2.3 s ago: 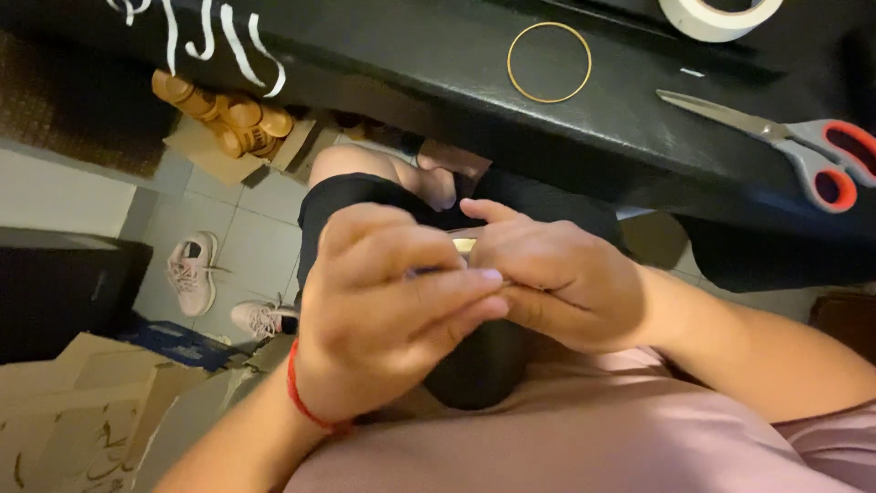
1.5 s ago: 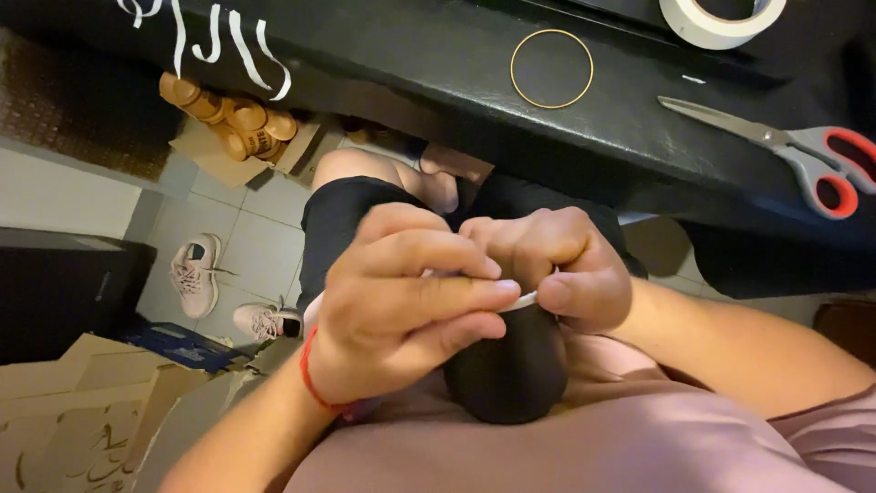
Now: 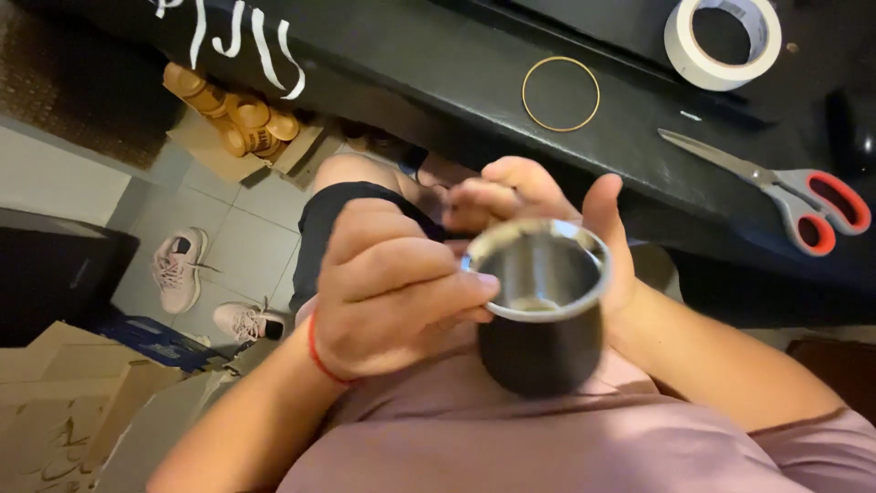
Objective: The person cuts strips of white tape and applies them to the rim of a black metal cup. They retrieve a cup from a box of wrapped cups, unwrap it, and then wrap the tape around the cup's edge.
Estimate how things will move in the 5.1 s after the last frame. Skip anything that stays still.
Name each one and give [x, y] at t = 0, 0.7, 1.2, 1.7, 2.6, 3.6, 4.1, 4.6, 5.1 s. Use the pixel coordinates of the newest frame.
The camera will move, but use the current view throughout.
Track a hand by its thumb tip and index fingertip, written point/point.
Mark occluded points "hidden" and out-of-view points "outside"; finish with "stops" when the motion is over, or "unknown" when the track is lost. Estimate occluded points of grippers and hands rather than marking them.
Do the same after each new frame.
black metal cup: [538, 308] [511, 288] [491, 293] [497, 199] [510, 43] [512, 35] [512, 35] [507, 27] [495, 219]
white tape strip: [292, 60] [292, 60] [292, 60] [292, 60] [292, 60] [424, 142] [510, 195] [577, 168] [614, 191]
left hand: [483, 307]/[487, 282] [460, 290]/[474, 222] [475, 289]/[490, 249] [373, 191]/[363, 146] [279, 117]/[284, 119] [304, 147]/[311, 159] [498, 192]/[493, 175] [537, 69]/outside [512, 226]/[473, 115]
right hand: [616, 190]/[491, 190] [520, 292]/[452, 209] [511, 316]/[451, 239] [503, 244]/[475, 173] [485, 93]/[557, 1] [472, 202]/[466, 190] [509, 201]/[510, 204] [572, 177]/[565, 187] [563, 210]/[583, 173]

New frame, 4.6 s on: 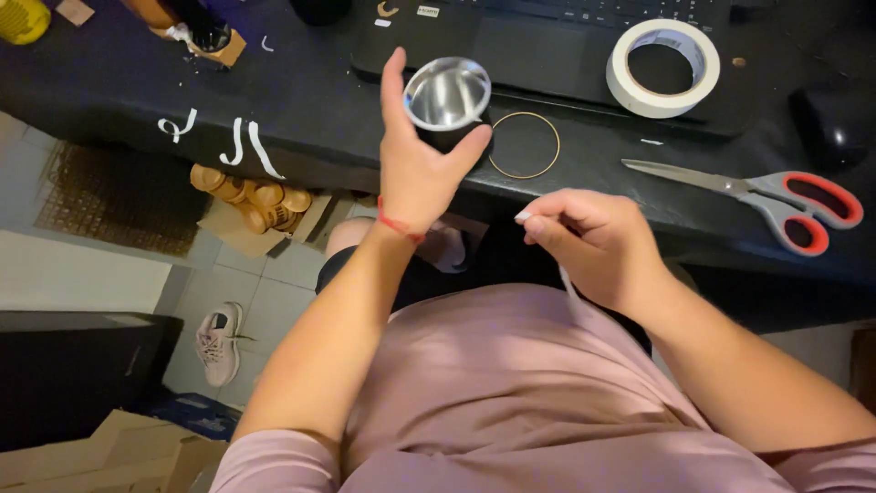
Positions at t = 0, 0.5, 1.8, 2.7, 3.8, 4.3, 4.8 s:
black metal cup: [446, 107] [460, 274] [452, 308] [412, 317] [411, 331] [413, 331] [418, 330]
white tape strip: [526, 218] [538, 246] [562, 269] [515, 242] [421, 321] [422, 321] [428, 319]
left hand: [481, 134]/[399, 56] [475, 279]/[429, 184] [467, 346]/[432, 212] [371, 314]/[391, 223] [400, 329]/[410, 221] [416, 337]/[415, 226] [430, 330]/[421, 230]
right hand: [531, 222]/[527, 232] [514, 260]/[521, 227] [520, 293]/[573, 258] [500, 249]/[509, 234] [467, 316]/[437, 219] [464, 317]/[439, 222] [469, 315]/[442, 227]

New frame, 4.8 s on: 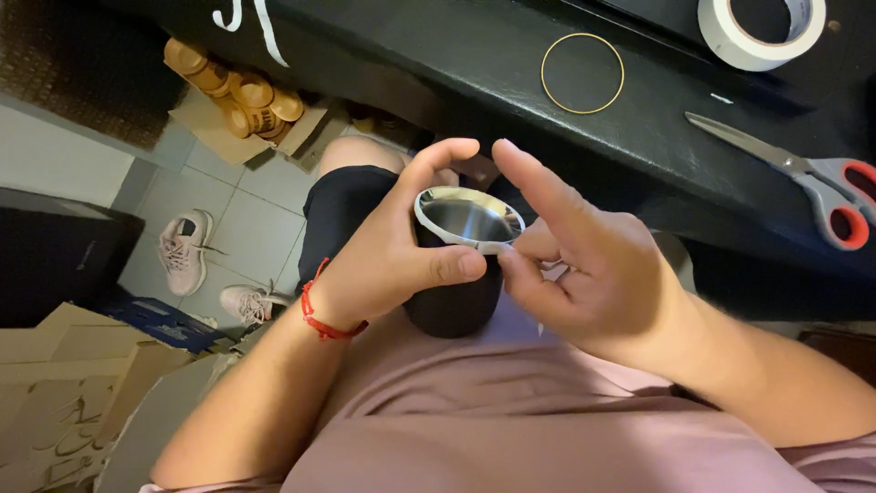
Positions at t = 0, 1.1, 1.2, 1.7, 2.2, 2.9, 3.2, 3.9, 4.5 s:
black metal cup: [460, 263] [453, 265] [451, 270] [452, 274] [456, 282] [465, 275] [468, 277] [476, 306] [464, 323]
white tape strip: [495, 249] [496, 250] [496, 262] [494, 277] [491, 283] [480, 263] [481, 262] [479, 285] [464, 303]
left hand: [482, 264]/[472, 149] [466, 262]/[462, 168] [456, 261]/[462, 167] [439, 290]/[462, 179] [435, 300]/[469, 187] [436, 246]/[455, 141] [431, 246]/[462, 150] [427, 251]/[509, 170] [395, 264]/[496, 170]
right hand: [517, 255]/[513, 144] [529, 258]/[511, 138] [544, 262]/[522, 139] [558, 268]/[537, 149] [533, 257]/[509, 143] [519, 255]/[502, 252] [532, 243]/[497, 174] [524, 277]/[486, 200] [546, 311]/[535, 272]

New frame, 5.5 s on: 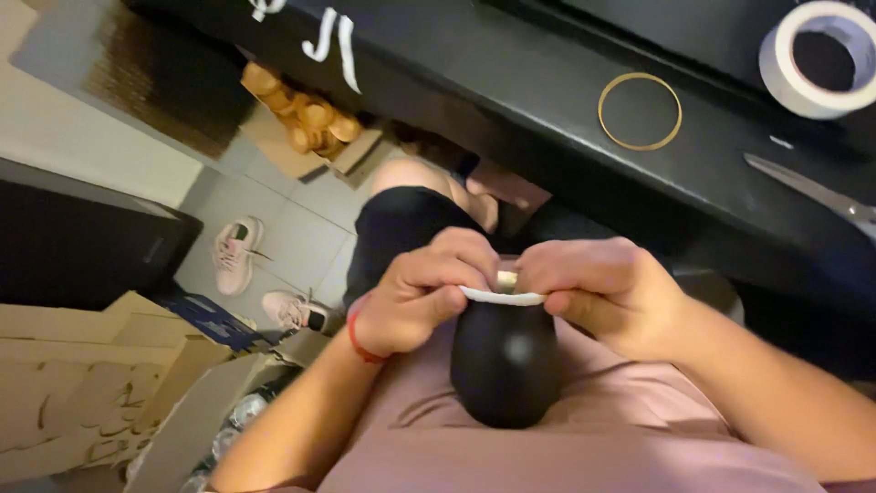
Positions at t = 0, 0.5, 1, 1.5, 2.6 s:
black metal cup: [505, 349] [500, 353] [566, 310] [574, 267] hidden
white tape strip: [502, 297] [495, 304] [555, 240] [548, 213] hidden
left hand: [458, 297]/[488, 301] [466, 315]/[481, 319] [434, 225]/[474, 208] [373, 307]/[376, 307] [387, 258]/[382, 255]
right hand: [551, 304]/[525, 301] [535, 306]/[515, 306] [619, 229]/[590, 259] [587, 171]/[588, 217] [456, 179]/[462, 159]

